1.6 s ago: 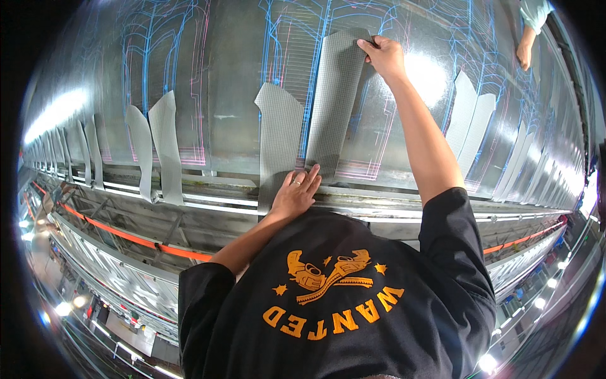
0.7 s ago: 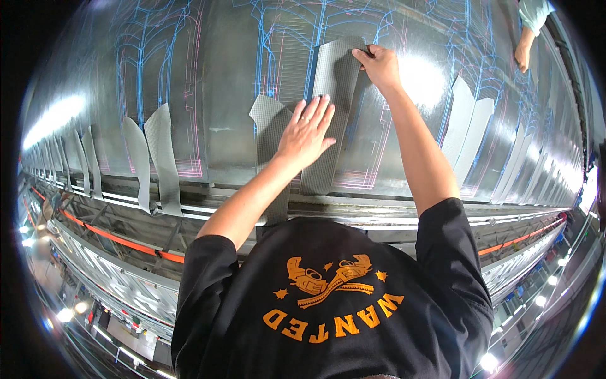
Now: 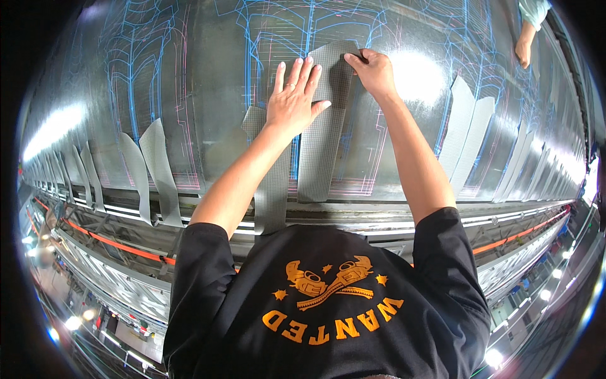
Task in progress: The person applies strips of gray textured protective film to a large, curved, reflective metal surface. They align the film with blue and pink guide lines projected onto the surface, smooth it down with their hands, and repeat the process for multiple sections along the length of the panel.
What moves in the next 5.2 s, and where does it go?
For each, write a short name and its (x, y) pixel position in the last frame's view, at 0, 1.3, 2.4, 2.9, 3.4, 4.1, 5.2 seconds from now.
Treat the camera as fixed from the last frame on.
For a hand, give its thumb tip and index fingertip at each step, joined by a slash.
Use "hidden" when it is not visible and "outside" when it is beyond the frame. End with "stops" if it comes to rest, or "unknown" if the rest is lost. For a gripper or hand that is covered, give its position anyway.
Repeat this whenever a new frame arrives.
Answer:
gray textured film strip: (273, 178) (273, 178) (270, 175) (237, 227) (247, 183) (276, 137) (277, 132)
right hand: (346, 56)/(354, 64) (314, 175)/(321, 154) (278, 203)/(294, 193) (245, 247)/(247, 242) (270, 228)/(269, 226) (291, 186)/(288, 187) (294, 181)/(289, 183)

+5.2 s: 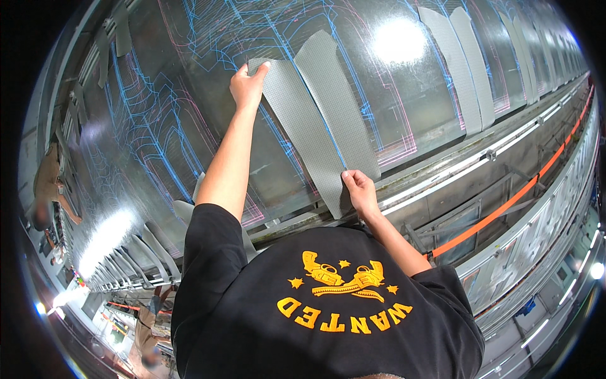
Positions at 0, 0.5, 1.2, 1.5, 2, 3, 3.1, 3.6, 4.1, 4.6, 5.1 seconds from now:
left hand: (268, 64)/(262, 64) (267, 65)/(261, 66) (288, 64)/(244, 56) (278, 63)/(249, 62) (277, 62)/(243, 63) (286, 59)/(259, 58) (278, 60)/(254, 58) (282, 64)/(268, 57) (285, 64)/(272, 63) (285, 65)/(274, 63) (281, 59)/(271, 61)

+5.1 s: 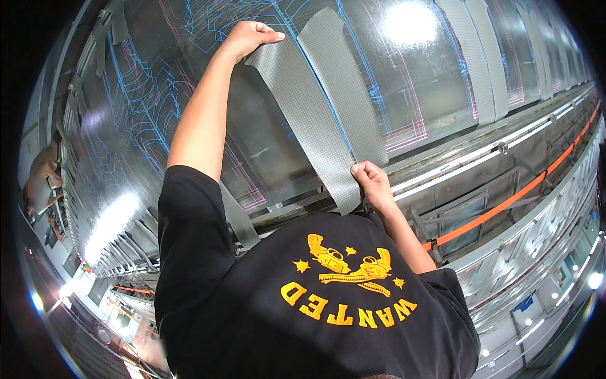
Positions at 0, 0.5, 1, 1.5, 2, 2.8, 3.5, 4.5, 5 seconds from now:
gray textured film strip: (347, 83) (347, 83) (347, 83) (347, 83) (347, 83) (347, 83) (348, 94) (353, 108) (355, 112)
left hand: (284, 37)/(273, 39) (289, 41)/(276, 40) (287, 41)/(275, 41) (292, 44)/(276, 40) (288, 42)/(272, 40) (295, 40)/(279, 23) (338, 165)/(331, 137) (336, 145)/(337, 120) (321, 113)/(334, 88)
right hand: (353, 167)/(352, 173) (350, 162)/(348, 167) (349, 161)/(349, 167) (349, 160)/(351, 172) (350, 159)/(354, 173) (351, 158)/(358, 172) (380, 156)/(389, 152) (379, 160)/(388, 171) (381, 166)/(387, 174)

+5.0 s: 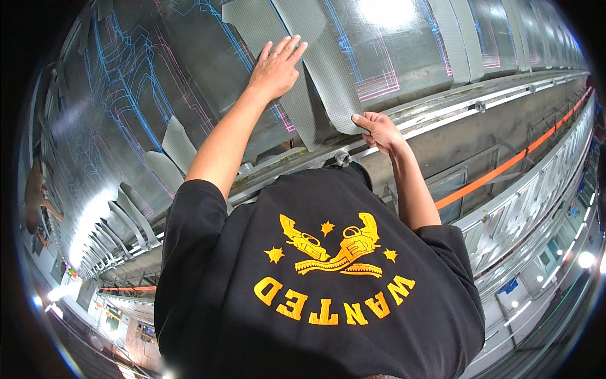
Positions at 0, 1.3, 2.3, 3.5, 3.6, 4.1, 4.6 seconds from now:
gray textured film strip: (324, 61) (323, 48) stops
left hand: (291, 68)/(304, 43) (327, 153)/(334, 129) (296, 65)/(283, 39) (276, 153)/(272, 160) (249, 168)/(253, 177) (260, 184)/(258, 174) (169, 200)/(178, 200)
right hand: (353, 115)/(359, 125) (336, 86)/(344, 64) (295, 57)/(291, 31) (345, 108)/(346, 112) (347, 106)/(347, 115) (206, 235)/(202, 229) (192, 201)/(206, 200)

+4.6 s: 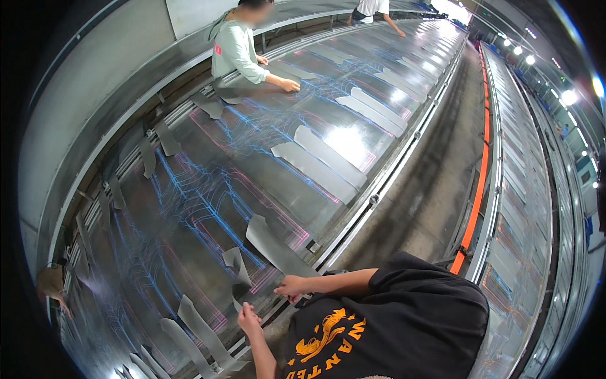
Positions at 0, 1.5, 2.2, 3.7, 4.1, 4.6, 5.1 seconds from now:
gray textured film strip: (239, 275) (245, 264) (237, 296) (230, 264) (230, 258) stops
left hand: (244, 304)/(253, 308) (268, 294)/(265, 293) (214, 270)/(232, 267) (199, 229)/(199, 224) (208, 220)/(206, 224) (214, 218)/(210, 221) (215, 218)/(211, 221)
right hand: (273, 291)/(285, 295) (252, 283)/(260, 291) (239, 305)/(237, 302) (265, 278)/(269, 282) (266, 278)/(267, 281) (269, 278)/(271, 284) (271, 278)/(273, 284)

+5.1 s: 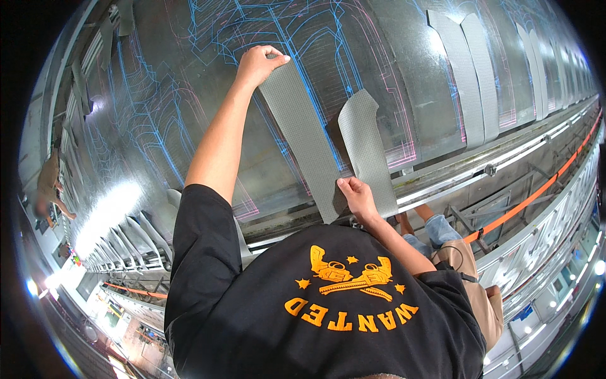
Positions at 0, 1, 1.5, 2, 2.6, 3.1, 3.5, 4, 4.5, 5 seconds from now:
left hand: (290, 59)/(279, 58) (289, 59)/(280, 59) (290, 58)/(280, 58) (290, 59)/(280, 59) (288, 54)/(274, 33) (294, 71)/(291, 49) (298, 76)/(297, 52) (318, 106)/(311, 76) unknown
right hand: (340, 181)/(338, 188) (339, 177)/(343, 191) (339, 177)/(346, 192) (339, 177)/(344, 192) (339, 175)/(344, 189) (330, 189)/(336, 204) (338, 177)/(344, 188) stops

